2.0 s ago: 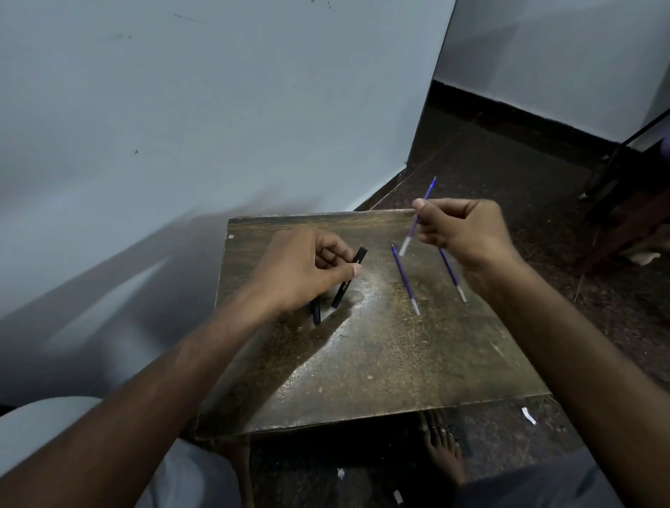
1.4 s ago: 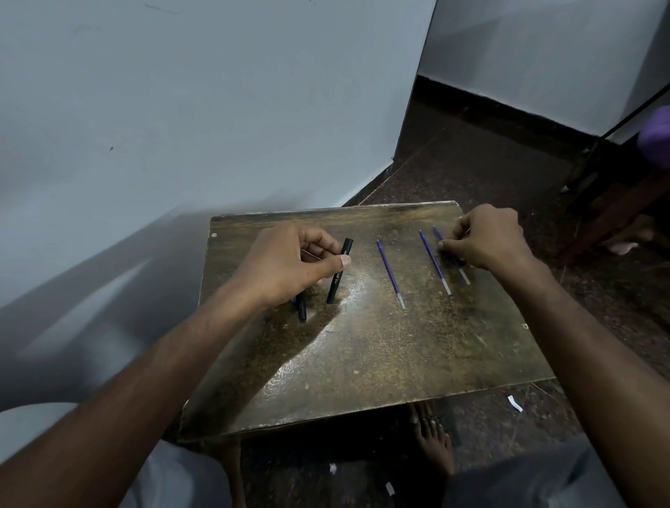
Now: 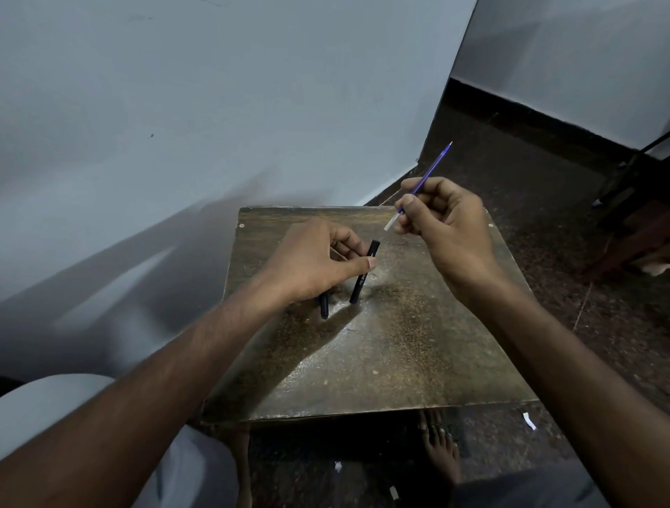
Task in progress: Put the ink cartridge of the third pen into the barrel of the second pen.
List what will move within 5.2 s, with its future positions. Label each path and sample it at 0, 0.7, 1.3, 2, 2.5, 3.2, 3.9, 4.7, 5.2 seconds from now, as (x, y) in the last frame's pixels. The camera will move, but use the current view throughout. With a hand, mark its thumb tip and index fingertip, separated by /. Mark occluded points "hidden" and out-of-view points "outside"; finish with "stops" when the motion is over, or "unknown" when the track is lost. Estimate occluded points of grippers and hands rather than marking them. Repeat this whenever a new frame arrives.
blue ink cartridge: (419, 186) (374, 184) (373, 201) (369, 209) (365, 220) (359, 223) (358, 228) hidden hidden
black pen barrel: (364, 272) (361, 252) (367, 245) (367, 250) (362, 260) (376, 266) (375, 265) (383, 241) (384, 240)
blue pen tip with black grip: (315, 289) (315, 289) (315, 289) (315, 289) (313, 267) (340, 188) (346, 196) (360, 206) (362, 207)
left hand: (376, 262)/(367, 259) (373, 242)/(363, 237) (348, 224)/(338, 224) (298, 280)/(287, 283) (320, 266)/(306, 273) (335, 186)/(331, 178) (341, 190)/(334, 183) (362, 203)/(356, 206) (359, 210)/(360, 205)
right hand: (407, 202)/(405, 190) (379, 239)/(371, 222) (364, 250)/(363, 237) (364, 256)/(364, 245) (360, 264)/(361, 254) (375, 266)/(370, 262) (372, 261)/(366, 260) (376, 236)/(367, 228) (385, 223)/(372, 234)

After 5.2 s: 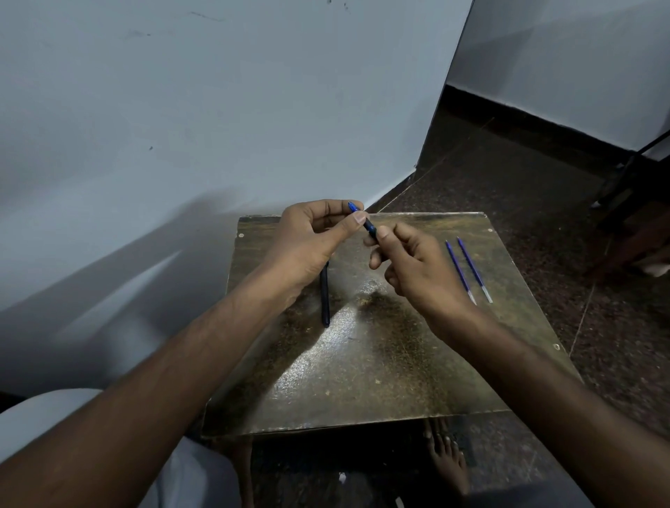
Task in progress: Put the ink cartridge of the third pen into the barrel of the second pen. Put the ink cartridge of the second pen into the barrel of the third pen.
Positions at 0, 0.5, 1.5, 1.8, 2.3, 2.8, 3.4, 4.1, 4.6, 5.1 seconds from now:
black pen barrel: (383, 247) (384, 250) (381, 267) (377, 271) (378, 273) (378, 276) (368, 291) (373, 291) (392, 279) (394, 290)
blue pen tip with black grip: (360, 216) (362, 218) (361, 225) (354, 227) (349, 232) (348, 236) (337, 252) hidden hidden hidden
dark pen cap with blue clip: hidden hidden hidden hidden (308, 259) (302, 255) (316, 211) (351, 244) (367, 233) (381, 250)
capped black pen: (325, 288) (325, 288) (325, 288) (325, 288) (325, 288) (325, 288) (325, 288) (325, 288) (325, 288) (344, 288)
left hand: (357, 217)/(358, 212) (360, 218)/(363, 215) (355, 212)/(358, 216) (353, 209)/(355, 224) (311, 255)/(298, 243) (301, 263)/(299, 255) (319, 201)/(306, 200) (350, 229)/(339, 232) (353, 225)/(351, 223) (348, 270)/(334, 279)
right hand: (384, 230)/(371, 242) (376, 235)/(376, 243) (367, 245)/(369, 251) (368, 247)/(359, 257) (365, 254)/(361, 262) (363, 256)/(359, 265) (355, 272)/(352, 276) (360, 269)/(361, 273) (377, 254)/(376, 264) (382, 266)/(389, 275)

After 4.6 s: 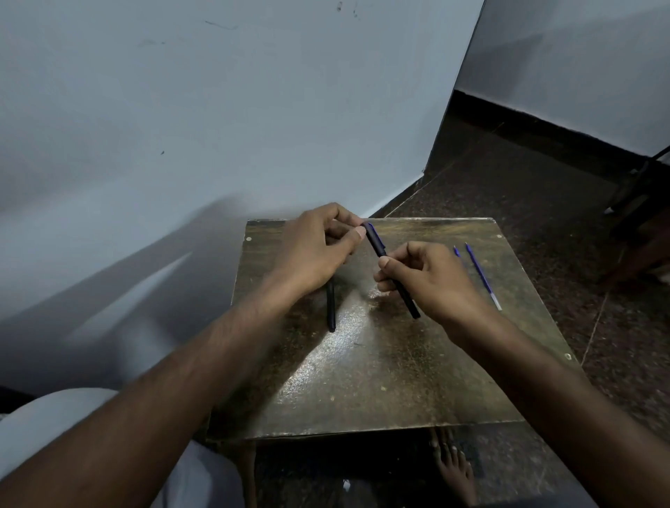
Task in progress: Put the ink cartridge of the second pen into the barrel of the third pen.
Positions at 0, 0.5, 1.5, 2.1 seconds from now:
blue ink cartridge: (483, 277) (483, 277) (483, 277) (464, 279)
blue ink cartridge: (457, 253) (457, 253) hidden (459, 281)
black pen barrel: (399, 285) (401, 296) (392, 298) (392, 298)
dark pen cap with blue clip: (374, 238) (388, 255) stops
capped black pen: (331, 292) (351, 293) (379, 291) (379, 291)
left hand: (360, 230)/(358, 228) (354, 275)/(340, 284) (384, 275)/(373, 288) (382, 278)/(374, 282)
right hand: (383, 260)/(383, 269) (389, 272)/(395, 281) (399, 260)/(403, 262) (467, 277)/(470, 285)

